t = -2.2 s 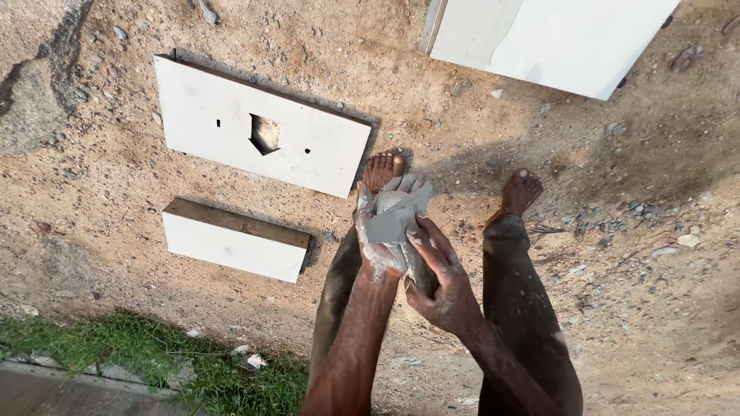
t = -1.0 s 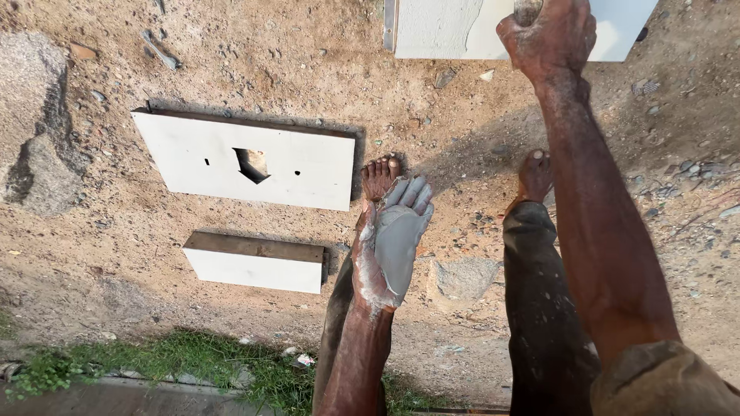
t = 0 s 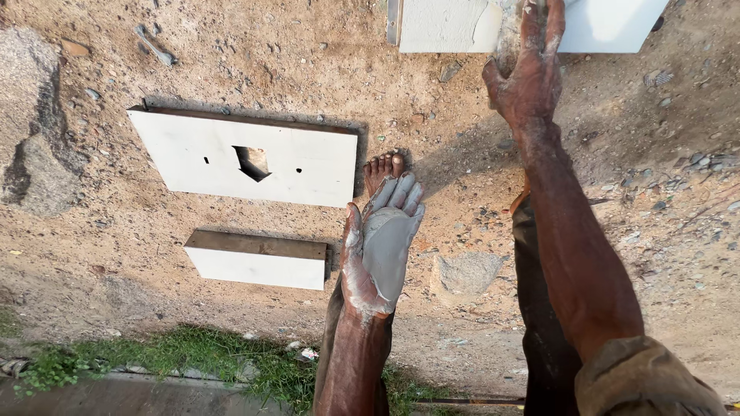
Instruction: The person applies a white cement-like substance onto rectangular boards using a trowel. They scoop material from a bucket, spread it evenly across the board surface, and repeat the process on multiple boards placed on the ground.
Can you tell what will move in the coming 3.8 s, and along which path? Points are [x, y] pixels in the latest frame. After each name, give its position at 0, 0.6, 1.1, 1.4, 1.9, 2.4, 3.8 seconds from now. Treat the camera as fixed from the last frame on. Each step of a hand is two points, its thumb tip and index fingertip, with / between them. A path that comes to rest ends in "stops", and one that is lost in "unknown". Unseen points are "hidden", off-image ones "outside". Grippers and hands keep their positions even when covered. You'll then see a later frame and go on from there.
putty-covered T-shaped scraper: [509, 25] [492, 110] [532, 365] [628, 125] [596, 1] [586, 16] [620, 11]
left hand: [347, 206]/[396, 177] [352, 218]/[388, 184] [401, 211]/[417, 180] [410, 217]/[426, 183] unknown
right hand: [495, 66]/[542, 6] [474, 154]/[503, 113] [582, 357]/[511, 342] [631, 195]/[614, 130] [573, 25]/outside [565, 42]/outside [600, 29]/outside

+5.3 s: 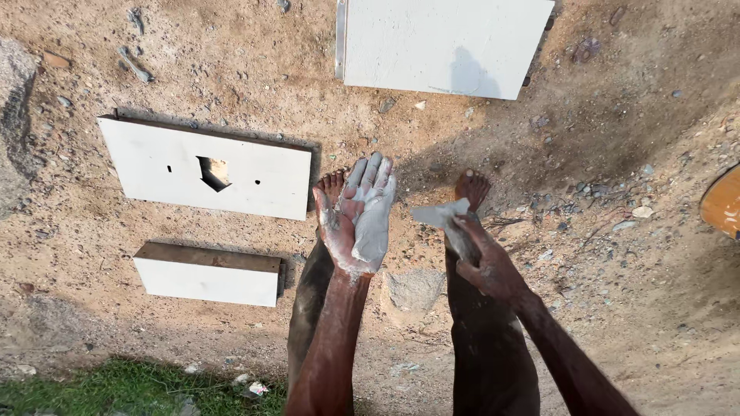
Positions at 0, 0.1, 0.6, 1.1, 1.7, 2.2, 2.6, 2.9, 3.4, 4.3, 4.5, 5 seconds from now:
putty-covered T-shaped scraper: [451, 225] [507, 150] [540, 38] [325, 23] [492, 185] [393, 38] [399, 39] [399, 43] [405, 53] [389, 129] [402, 153] [376, 263]
left hand: [314, 195]/[367, 164] [332, 188]/[374, 165] [339, 187]/[372, 166] [281, 206]/[315, 174] [307, 185]/[362, 165] [307, 192]/[355, 172] [297, 189]/[346, 170] [293, 188]/[342, 169] [281, 187]/[331, 166] [270, 200]/[310, 176] [289, 210]/[304, 177] [331, 201]/[369, 179]
right hand: [460, 261]/[458, 213] [506, 194]/[510, 148] [563, 79]/[567, 31] [357, 64]/[339, 12] [507, 197]/[481, 178] [383, 58]/[408, 17] [387, 59]/[415, 28] [385, 57]/[416, 22] [391, 56]/[416, 37] [385, 143]/[399, 120] [407, 185]/[416, 152] [400, 310]/[393, 258]

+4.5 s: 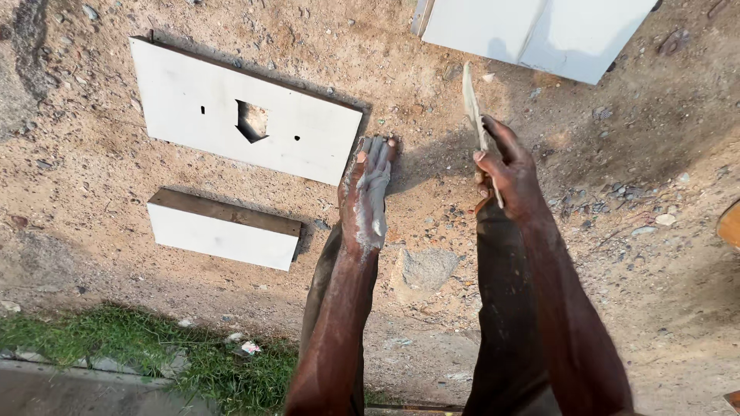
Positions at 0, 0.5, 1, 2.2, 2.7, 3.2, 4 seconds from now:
putty-covered T-shaped scraper: [479, 129] [448, 242] [540, 76] hidden [542, 148] [465, 245] [572, 45]
left hand: [362, 175]/[371, 141] [406, 171]/[442, 153] [406, 157]/[441, 144] [400, 147]/[432, 134] [403, 165]/[417, 151] [423, 166]/[457, 145] [424, 153]/[458, 141]
right hand: [480, 165]/[491, 131] [467, 293]/[470, 239] [518, 118]/[550, 82] unknown

